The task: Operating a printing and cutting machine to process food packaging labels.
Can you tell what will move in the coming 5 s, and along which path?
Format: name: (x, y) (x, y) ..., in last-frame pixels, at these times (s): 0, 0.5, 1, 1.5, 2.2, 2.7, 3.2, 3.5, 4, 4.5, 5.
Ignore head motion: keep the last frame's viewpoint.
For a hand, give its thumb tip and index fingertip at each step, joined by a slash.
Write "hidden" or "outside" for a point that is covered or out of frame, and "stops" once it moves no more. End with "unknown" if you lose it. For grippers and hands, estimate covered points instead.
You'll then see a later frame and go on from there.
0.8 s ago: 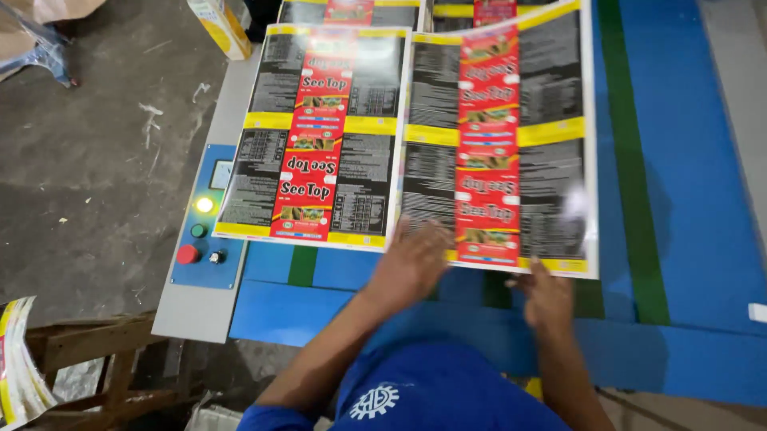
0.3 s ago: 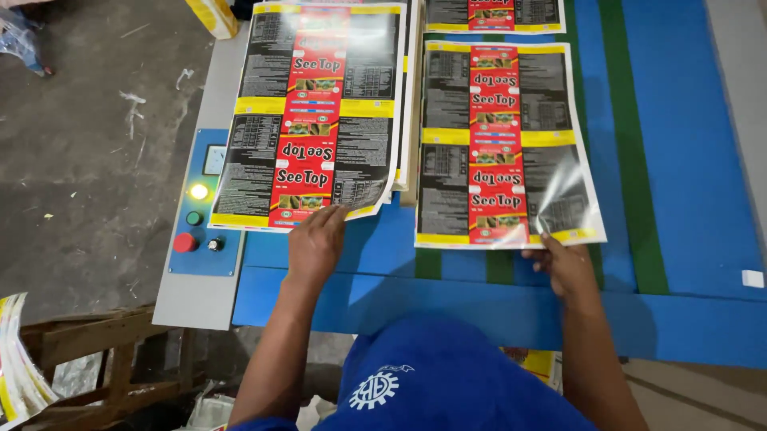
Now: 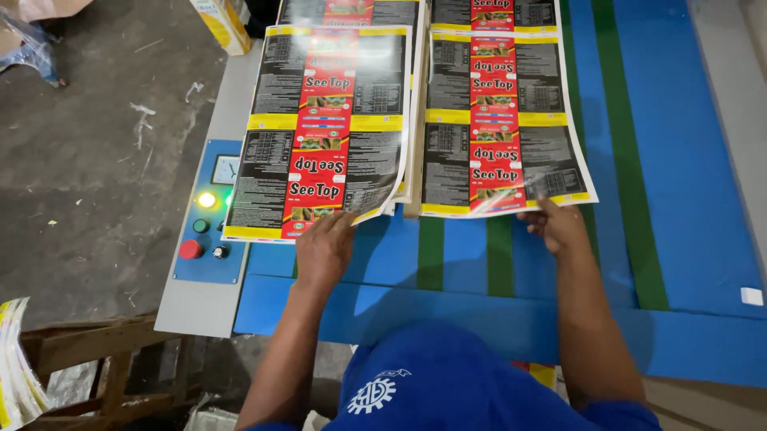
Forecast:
printed SeeTop label sheet: (494, 120) (474, 62) (474, 62) (474, 62) (474, 62) (474, 62) (474, 62) (474, 62) hidden hidden hidden
printed SeeTop label sheet: (324, 122) (357, 147) (454, 168) (503, 200) (489, 151) (461, 16) stops
printed SeeTop label sheet: (348, 11) (348, 11) (348, 11) (348, 11) (328, 83) (384, 127) (473, 149) (503, 176) (508, 193) (500, 159) (491, 38)
printed SeeTop label sheet: hidden hidden hidden hidden (269, 63) (269, 63) (269, 63) (269, 63) (333, 85) (340, 100) (358, 139)
left hand: (351, 227)/(351, 214) (432, 258)/(434, 239) (378, 211)/(367, 186) (362, 189)/(349, 181) (328, 142)/(318, 149) (437, 256)/(446, 238) (368, 201)/(347, 163) (342, 188)/(340, 168) (350, 186)/(344, 190) (349, 191)/(346, 190) (427, 254)/(426, 243)
right hand: (540, 199)/(537, 196) (468, 259)/(460, 247) (549, 278)/(548, 269) (588, 308)/(587, 299) (564, 253)/(559, 246) (484, 260)/(480, 243) (562, 274)/(560, 269) (584, 300)/(581, 294) (578, 318)/(576, 311) (563, 267)/(558, 263) (503, 273)/(499, 257)

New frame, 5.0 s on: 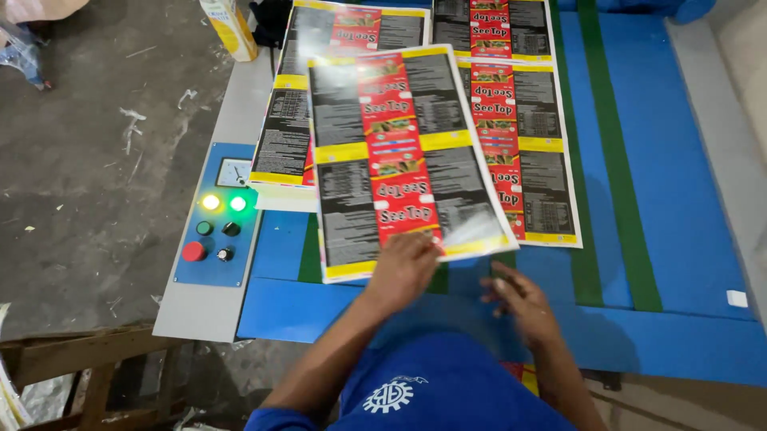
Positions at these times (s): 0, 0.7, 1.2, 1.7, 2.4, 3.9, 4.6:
printed SeeTop label sheet: (395, 146) (496, 188) (517, 211) (516, 200) (511, 71) stops
printed SeeTop label sheet: (295, 83) (295, 83) (353, 85) (364, 108) (368, 123) (520, 213) (502, 182)
printed SeeTop label sheet: hidden hidden hidden hidden (363, 12) (361, 64) (366, 113)
left hand: (434, 262)/(433, 251) (378, 217)/(353, 175) (356, 178)/(351, 174) (369, 208)/(364, 214) (397, 235)/(394, 230) (354, 154)/(346, 158) (371, 215)/(366, 216)
right hand: (503, 282)/(498, 267) (573, 309)/(571, 301) (582, 328)/(579, 323) (573, 323)/(569, 316) (554, 282)/(553, 270) (585, 332)/(582, 325) (568, 284)/(564, 281)

